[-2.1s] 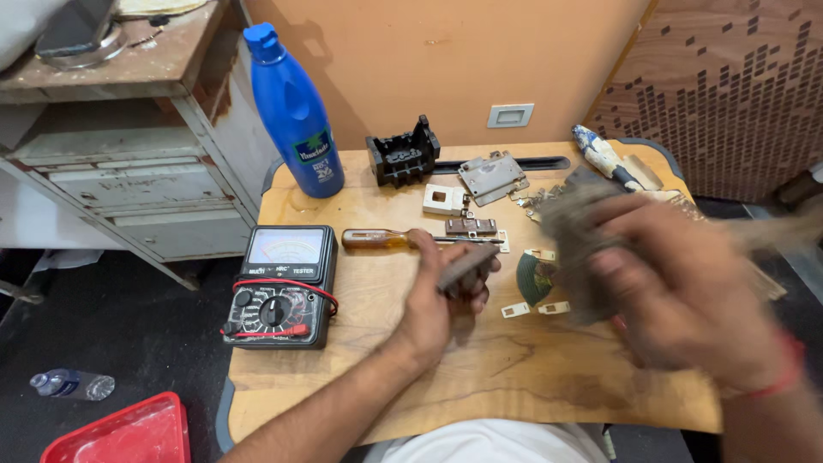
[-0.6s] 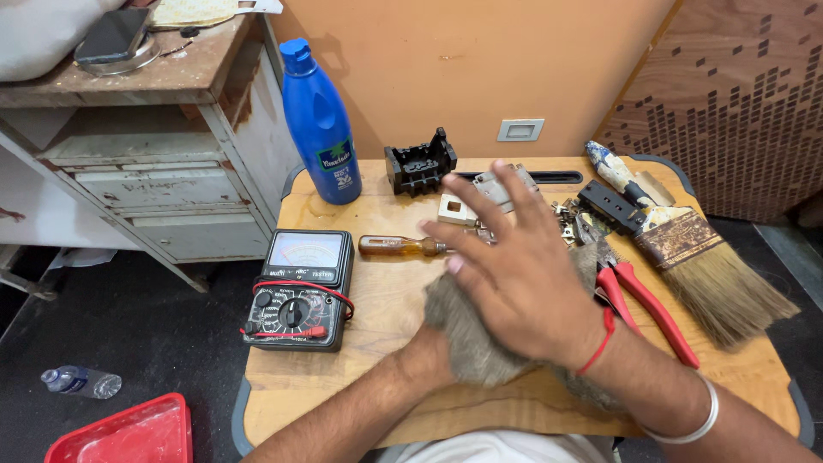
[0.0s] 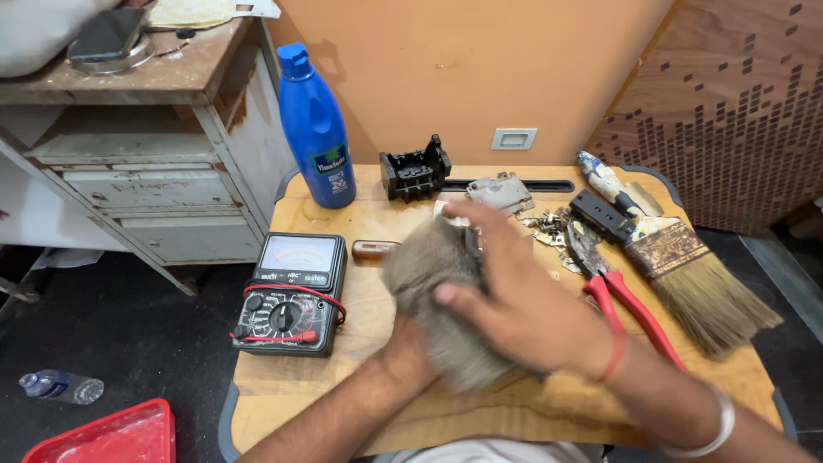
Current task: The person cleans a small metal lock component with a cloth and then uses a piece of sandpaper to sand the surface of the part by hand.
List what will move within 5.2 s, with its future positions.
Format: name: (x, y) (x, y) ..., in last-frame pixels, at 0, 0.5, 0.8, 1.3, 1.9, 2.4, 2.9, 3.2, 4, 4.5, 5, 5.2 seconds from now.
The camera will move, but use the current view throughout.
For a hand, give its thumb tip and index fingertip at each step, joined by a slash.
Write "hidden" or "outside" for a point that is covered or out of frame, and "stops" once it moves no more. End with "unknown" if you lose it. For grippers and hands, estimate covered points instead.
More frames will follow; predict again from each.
grey-brown cleaning cloth: (440, 293) (512, 286) (532, 242) (507, 248) (489, 250) (484, 255) (551, 221) (444, 262) (604, 207) (476, 242) (540, 226) (534, 216)
small bar-shaped metal lock part: hidden hidden (496, 248) (473, 273) hidden hidden (444, 249) (457, 257) (498, 281) (500, 275) (501, 269) (484, 247)
left hand: (496, 302)/(490, 255) (462, 280)/(443, 208) (516, 293)/(478, 246) (501, 275)/(500, 237) (505, 268)/(502, 266) (489, 260)/(491, 254) (420, 248)/(449, 238) (448, 259)/(470, 258) (486, 263)/(517, 270) (484, 282)/(487, 258) (501, 289)/(500, 255) (477, 256)/(486, 242)
right hand: (442, 284)/(452, 197) (501, 237)/(479, 211) (553, 193)/(526, 188) (532, 206)/(528, 199) (501, 225)/(483, 237) (485, 228)/(486, 246) (597, 189)/(557, 179) (481, 247)/(483, 212) (627, 170)/(572, 166) (484, 232)/(472, 221) (553, 189)/(522, 213) (534, 218)/(504, 207)

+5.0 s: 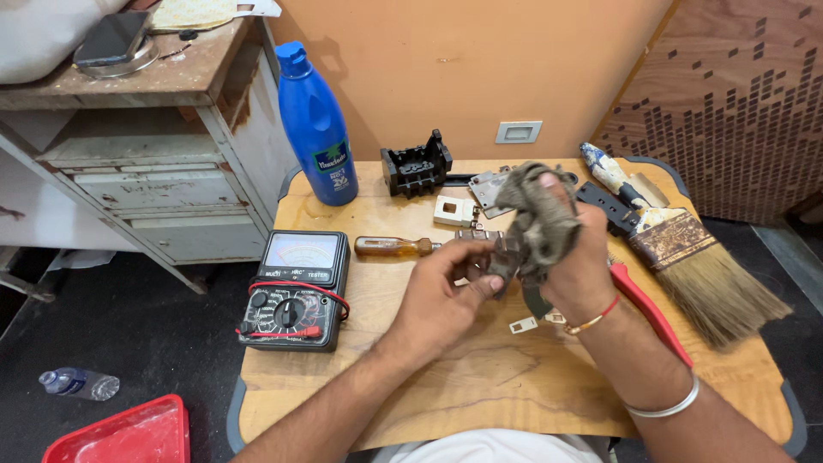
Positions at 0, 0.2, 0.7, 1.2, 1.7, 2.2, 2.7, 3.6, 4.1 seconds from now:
grey-brown cleaning cloth: (540, 216) (533, 206) (447, 258) (716, 92) (644, 184) stops
small bar-shaped metal lock part: (502, 261) (484, 239) (425, 207) (452, 224) (460, 230) (472, 250) (477, 261) (492, 283) (490, 272)
reddish-brown sandpaper piece: (596, 310) (596, 310) (596, 310) (596, 310) (596, 310) (591, 299) (591, 299) (595, 257) (591, 261)
left hand: (501, 281)/(500, 247) (477, 248)/(485, 234) (426, 230)/(426, 218) (443, 230)/(445, 226) (446, 234)/(452, 233) (451, 244)/(469, 239) (459, 255)/(480, 255) (482, 271)/(495, 282) (514, 295)/(500, 280)
right hand: (554, 179)/(523, 204) (533, 208)/(503, 198) (485, 279)/(481, 265) (731, 91)/(721, 86) (663, 179)/(699, 127) (593, 318)/(619, 292) (587, 318)/(615, 295) (614, 270)/(593, 257) (595, 262)/(578, 251)

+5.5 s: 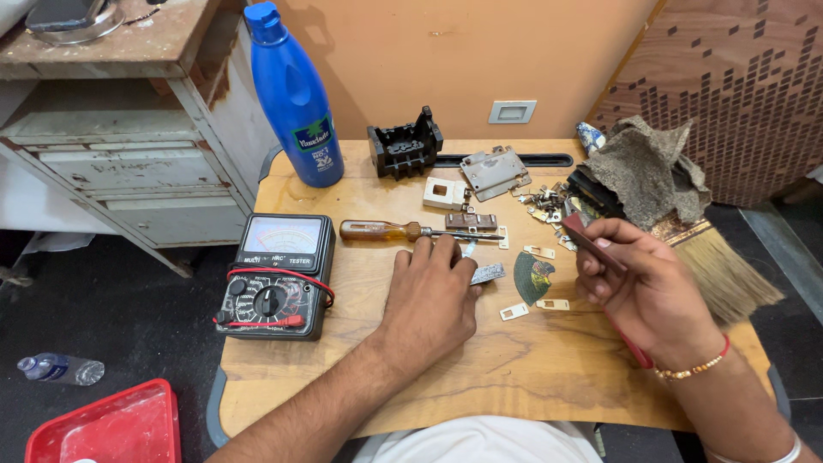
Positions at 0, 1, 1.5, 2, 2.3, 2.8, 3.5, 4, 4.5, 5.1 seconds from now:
grey-brown cleaning cloth: (646, 172) (646, 172) (646, 172) (663, 157) (555, 261) (557, 294) (503, 252) (547, 273) (759, 97) (670, 222)
reddish-brown sandpaper piece: (590, 244) (523, 267) (522, 259) (508, 242) hidden hidden hidden hidden (498, 232) (501, 233)
left hand: (471, 295)/(465, 279) (509, 271)/(510, 257) (492, 261)/(502, 255) (487, 250)/(496, 242) (499, 270)/(503, 250) (488, 263)/(503, 250) (477, 255)/(486, 255) (503, 273)/(518, 265) (464, 235)/(471, 230) (465, 240)/(473, 232)
right hand: (607, 243)/(592, 237) (557, 270)/(542, 258) (595, 247)/(585, 223) (692, 169)/(716, 159) (586, 240)/(582, 200) (557, 203)/(569, 188) (514, 248)/(510, 227) (547, 260)/(572, 247) (732, 110)/(783, 84) (620, 181)/(619, 156)

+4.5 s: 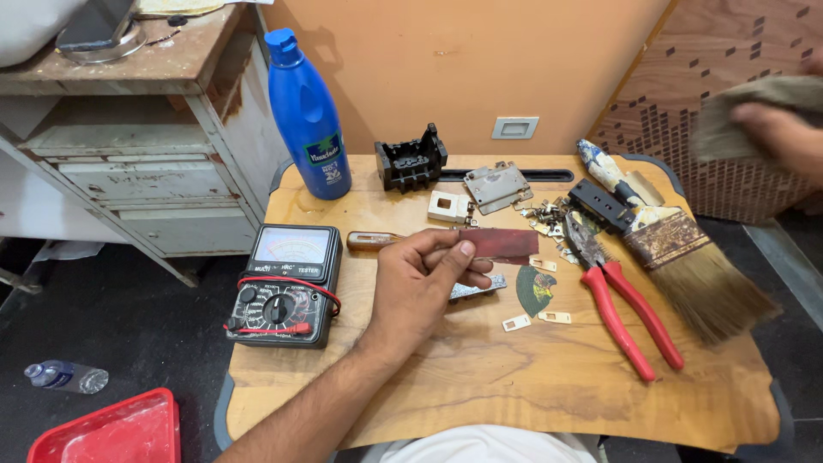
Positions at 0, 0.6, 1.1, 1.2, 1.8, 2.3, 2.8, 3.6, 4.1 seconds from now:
grey-brown cleaning cloth: (746, 118) (662, 236) stops
small bar-shaped metal lock part: (476, 287) (476, 287) (470, 285) (472, 283) (491, 259) (505, 271) (502, 274) (492, 265) (492, 275)
reddish-brown sandpaper piece: (499, 243) (503, 245) (557, 223) (553, 233) (584, 257) (551, 254) (538, 259) (504, 292) (508, 286)
left hand: (466, 246)/(473, 242) (467, 251)/(475, 243) (487, 304)/(457, 258) (462, 326)/(444, 284) (465, 274)/(478, 252) (493, 301)/(482, 236) (499, 274)/(506, 263) (494, 273)/(490, 268) (496, 274)/(492, 274)
right hand: (722, 130)/(770, 106) (615, 196)/(615, 173) (561, 234)/(559, 221) (557, 240)/(559, 221) (581, 253)/(574, 253) (545, 254)/(546, 248) (548, 229)/(537, 237) (519, 255)/(524, 242) (522, 255)/(526, 243)

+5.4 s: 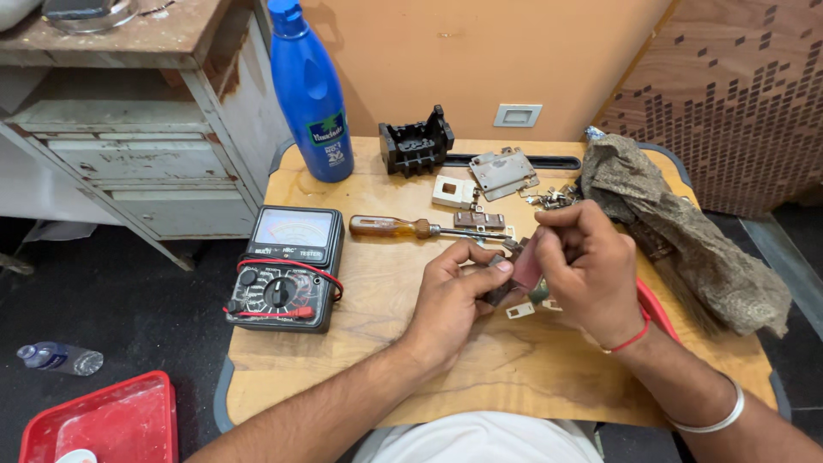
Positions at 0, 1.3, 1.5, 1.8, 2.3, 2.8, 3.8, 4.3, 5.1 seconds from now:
small bar-shaped metal lock part: (505, 273) (499, 268) (499, 267) (497, 265) (496, 269) (499, 271) (502, 278) (504, 278) (493, 248)
reddish-brown sandpaper piece: (529, 262) (511, 278) (511, 283) (506, 291) (509, 285) (510, 288) (525, 282) (531, 278) (565, 264)
left hand: (502, 265)/(498, 266) (498, 261)/(498, 265) (499, 261)/(500, 266) (499, 259)/(500, 265) (496, 260)/(497, 266) (500, 261)/(501, 267) (497, 263)/(500, 272) (501, 265)/(503, 269) (478, 240)/(487, 240)
right hand: (532, 238)/(534, 231) (528, 245)/(529, 236) (525, 245)/(527, 234) (522, 251)/(525, 240) (520, 249)/(521, 236) (520, 250)/(522, 239) (529, 249)/(538, 235) (533, 251)/(546, 231) (559, 230)/(545, 219)

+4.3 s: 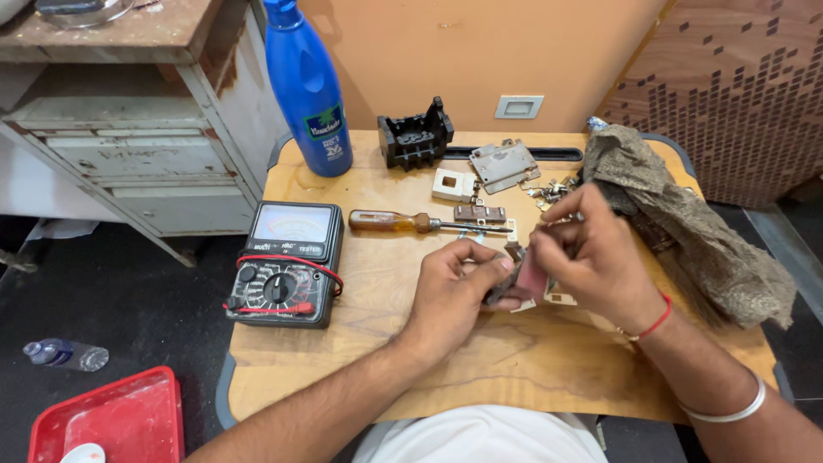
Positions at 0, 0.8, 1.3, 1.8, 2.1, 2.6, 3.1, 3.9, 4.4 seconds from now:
small bar-shaped metal lock part: (505, 274) (494, 243) (494, 249) (493, 254) (495, 251) (496, 250) (497, 249) (500, 248) (499, 243)
reddish-brown sandpaper piece: (532, 274) (568, 259) (517, 267) (508, 263) (512, 263) (512, 262) (511, 264) (520, 282) (530, 269)
left hand: (502, 260)/(504, 264) (479, 235)/(487, 235) (490, 244)/(494, 243) (492, 245)/(496, 247) (492, 246)/(494, 248) (491, 246)/(493, 247) (493, 248)/(495, 248) (492, 246)/(493, 246) (490, 238)/(491, 236)
right hand: (534, 246)/(547, 226) (561, 224)/(547, 214) (520, 247)/(515, 239) (517, 250)/(512, 243) (519, 247)/(514, 241) (520, 251)/(515, 244) (520, 253)/(515, 248) (520, 246)/(521, 239) (528, 242)/(530, 237)

